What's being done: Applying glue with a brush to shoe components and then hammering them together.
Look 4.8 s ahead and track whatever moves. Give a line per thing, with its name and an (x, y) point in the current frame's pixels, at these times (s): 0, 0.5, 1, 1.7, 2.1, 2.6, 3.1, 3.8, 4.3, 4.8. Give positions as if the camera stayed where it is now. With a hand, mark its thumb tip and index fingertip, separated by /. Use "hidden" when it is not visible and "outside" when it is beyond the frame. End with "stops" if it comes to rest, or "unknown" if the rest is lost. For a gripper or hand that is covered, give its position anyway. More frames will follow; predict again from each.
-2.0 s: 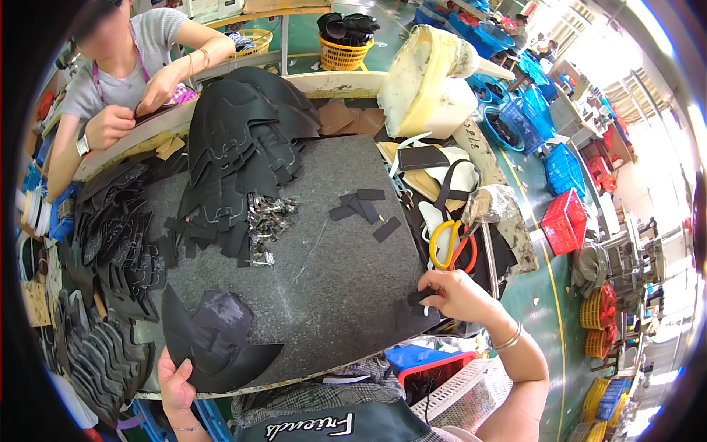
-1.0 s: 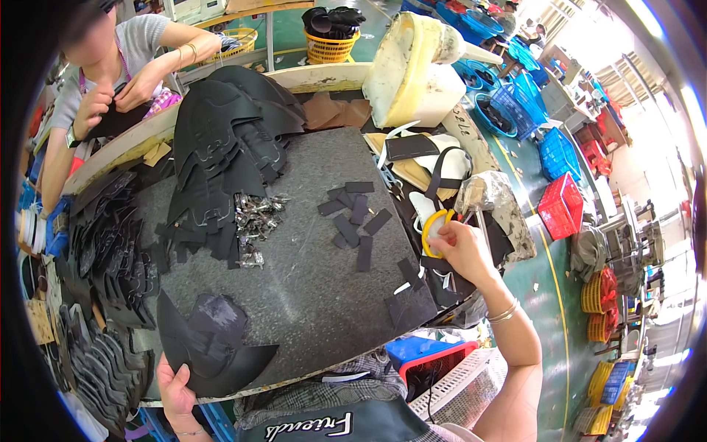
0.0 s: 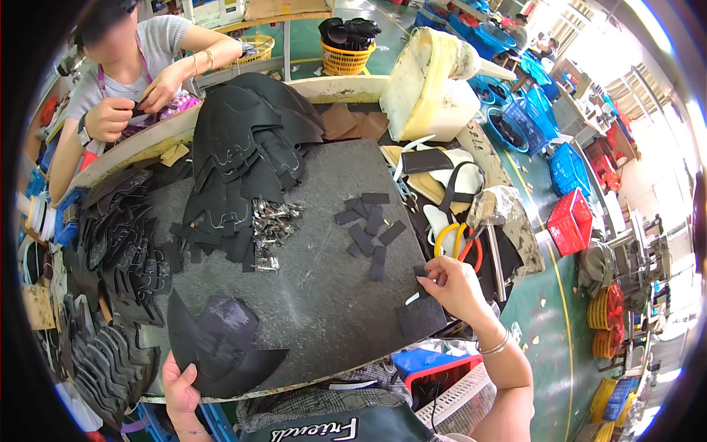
black shoe upper piece: (221, 347) (226, 345) (227, 347) (229, 351) (235, 342) (234, 343) (142, 393) hidden (105, 401) (106, 413)
bunch of small black fabric strips: (370, 229) (370, 229) (360, 227) (349, 228) (347, 256) (188, 200) (158, 223) hidden hidden hidden
left hand: (191, 367)/(186, 337) (196, 368)/(192, 339) (196, 367)/(192, 341) (197, 369)/(195, 341) (208, 369)/(205, 342) (214, 374)/(212, 348) (140, 424)/(127, 411) unknown
right hand: (421, 283)/(430, 271) (401, 328)/(405, 318) (389, 261)/(395, 250) (372, 250)/(356, 208) (380, 251)/(376, 233) (217, 194)/(218, 187) (177, 203)/(181, 194) (218, 281)/(216, 276) (155, 374)/(140, 342) (136, 404)/(125, 385)

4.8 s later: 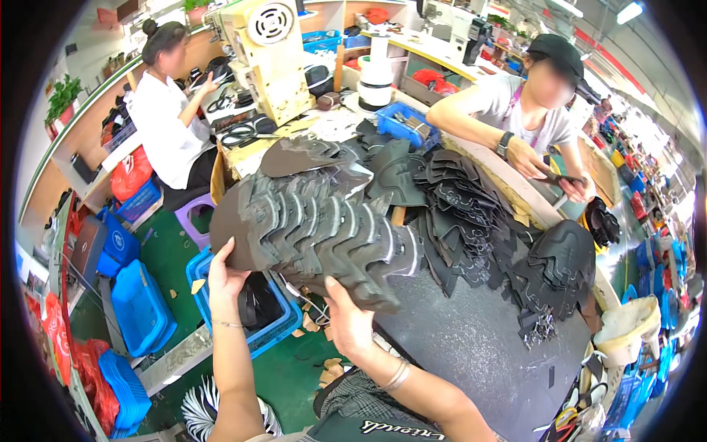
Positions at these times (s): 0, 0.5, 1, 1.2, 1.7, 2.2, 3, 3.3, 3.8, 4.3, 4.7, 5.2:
black shoe upper piece: (245, 221) (276, 259) (554, 315) (576, 311) (573, 337) (573, 337) (573, 337) (573, 337) hidden hidden hidden hidden
long stack of glued shoe uppers: (320, 234) (379, 259) (599, 299) (603, 303) (599, 308) stops
medium stack of glued shoe uppers: hidden hidden (301, 199) (301, 199) (301, 199) (301, 199) (301, 199) (301, 199) (303, 195) (530, 317) (581, 366) (585, 369)
small stack of glued shoe uppers: (307, 158) (307, 158) (307, 158) (307, 158) (307, 158) (307, 158) (309, 152) (270, 135) (263, 181) (309, 132) (576, 235) (621, 382)
left hand: (230, 239)/(235, 232) (251, 304)/(272, 281) (556, 356)/(561, 351) (580, 341)/(581, 340) (586, 371)/(587, 380) (495, 336)/(501, 322) (280, 166)/(286, 154) (236, 166)/(246, 142) (258, 206)/(253, 197) (283, 207)/(273, 174) (559, 288)/(564, 251) (537, 429)/(572, 413)
right hand: (327, 283)/(340, 264) (418, 316)/(422, 291) (631, 320)/(630, 305) (633, 311)/(621, 307) (550, 389)/(548, 379) (551, 376)/(556, 367) (483, 284)/(485, 271) (393, 264)/(392, 248) (308, 212)/(316, 194) (538, 346)/(538, 317) (588, 396)/(600, 374) (613, 401)/(622, 396)

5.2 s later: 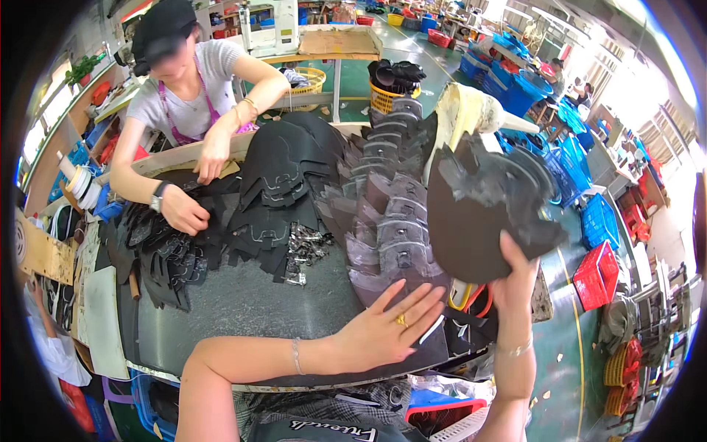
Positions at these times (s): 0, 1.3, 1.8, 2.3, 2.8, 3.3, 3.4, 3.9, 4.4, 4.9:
metal hammer: hidden (556, 309) (459, 295) (584, 322) (446, 242) (451, 271) (446, 282) (438, 323) (422, 341) (350, 376)
small stack of glued shoe uppers: (488, 208) (442, 206) stops
shoe upper with brown glued lining: hidden hidden (449, 278) (580, 244) (489, 246) stops
shoe upper with brown glued lining: hidden hidden hidden (396, 290) (383, 307) (260, 377) (243, 367) (255, 387) (268, 391) (292, 383)
left hand: (415, 344)/(438, 302) (370, 311)/(397, 283) (371, 270)/(351, 229) (368, 273)/(356, 243) (348, 316)/(366, 310) (239, 361)/(200, 313) (345, 392)/(321, 329) (282, 362)/(302, 313) (261, 368)/(246, 341) (283, 328)/(279, 328)
right hand: (504, 235)/(516, 214) (558, 294)/(556, 296) (438, 300)/(449, 285) (571, 297)/(587, 291) (428, 239)/(431, 231) (418, 280)/(430, 279) (414, 297)/(425, 296) (401, 336)/(416, 336) (388, 359)/(392, 348) (343, 386)/(335, 370)

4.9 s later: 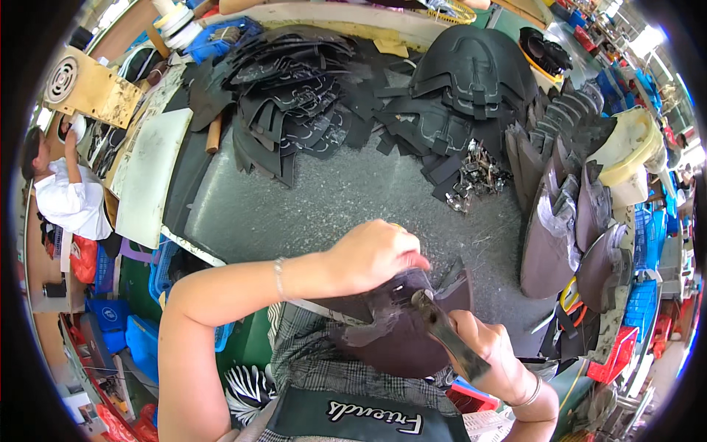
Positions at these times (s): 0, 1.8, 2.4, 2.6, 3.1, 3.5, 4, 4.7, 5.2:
metal hammer: (447, 334) (470, 295) (462, 296) (465, 290) (454, 290) (448, 290) (459, 287) (450, 279) (439, 284)
left hand: (426, 256)/(414, 254) (392, 289)/(403, 278) (386, 292)/(399, 277) (378, 297)/(394, 281) (370, 300)/(391, 280) (367, 300)/(385, 279) (372, 294)/(387, 279) (364, 286)/(383, 268) (365, 289)/(375, 269)
right hand: (446, 346)/(453, 327) (463, 309)/(467, 283) (455, 306)/(465, 288) (453, 301)/(465, 278) (451, 305)/(460, 279) (448, 302)/(455, 282) (460, 304)/(461, 281) (446, 287)/(448, 263) (437, 291)/(438, 276)

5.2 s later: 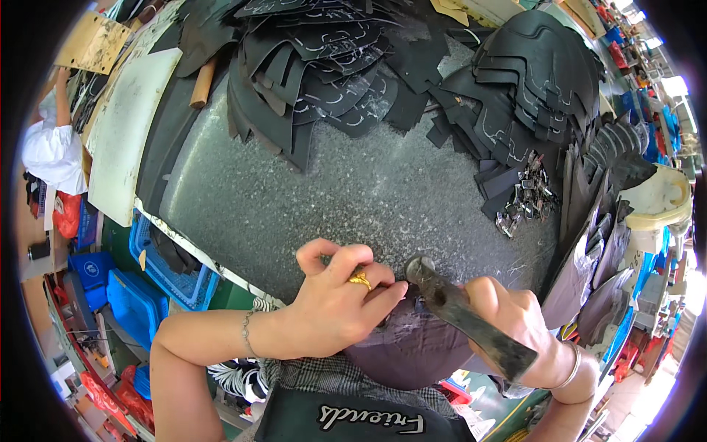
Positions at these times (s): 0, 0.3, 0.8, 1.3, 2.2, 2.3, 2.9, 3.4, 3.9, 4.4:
metal hammer: (468, 317) (462, 317) (463, 311) (462, 311) (473, 302) (454, 315) (442, 323) (519, 326) (462, 321) (475, 322)
shoe upper with brown glued lining: (409, 345) (407, 345) (409, 349) (412, 349) (418, 347) (417, 347) (412, 357) (430, 369) (387, 350) (382, 341)
left hand: (381, 305)/(399, 287) (385, 306)/(393, 290) (383, 313)/(386, 295) (391, 306)/(394, 294) (394, 309)/(395, 300) (390, 310)/(395, 301) (383, 331)/(383, 316) (401, 328)/(405, 316) (372, 297)/(387, 268) (369, 267)/(330, 207)
right hand: (463, 321)/(471, 310) (458, 324)/(473, 308) (447, 327)/(465, 307) (453, 324)/(465, 301) (463, 307)/(469, 301) (458, 310)/(467, 302) (460, 316)/(461, 313) (498, 330)/(513, 332) (456, 332)/(470, 316) (467, 330)/(472, 319)

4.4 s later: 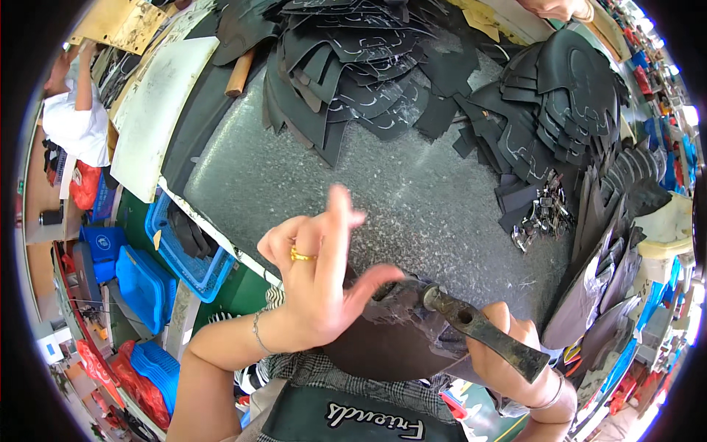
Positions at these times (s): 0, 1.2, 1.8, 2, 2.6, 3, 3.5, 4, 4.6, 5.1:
metal hammer: (482, 331) (472, 318) (461, 320) (476, 326) (584, 362) (616, 288) (611, 304) (612, 330) (589, 363) (484, 376)
medium stack of glued shoe uppers: (583, 285) (583, 285) (583, 285) (583, 285) (583, 285) (601, 267) (579, 285) (569, 293) stops
shoe upper with brown glued lining: (392, 337) (406, 337) (408, 342) (413, 343) (338, 230) stops
shoe upper with brown glued lining: hidden hidden hidden hidden (578, 312) (585, 317) (558, 329) (613, 269) (479, 374) (435, 360)
left hand: (385, 266)/(355, 204) (393, 301)/(398, 289) (387, 332)/(395, 317) (379, 326)/(396, 313) (413, 223)/(518, 169) (544, 318)/(562, 319) (507, 314)/(526, 323) (552, 255)/(563, 240) (474, 353)/(530, 285) (415, 314)/(442, 280)
right hand: (473, 340)/(480, 329) (469, 314)/(483, 306) (469, 314)/(471, 303) (469, 334)/(479, 316) (569, 353)/(575, 355) (612, 278)/(618, 272) (599, 293)/(603, 295) (607, 312)/(605, 310) (575, 353)/(578, 345) (468, 385)/(485, 361)

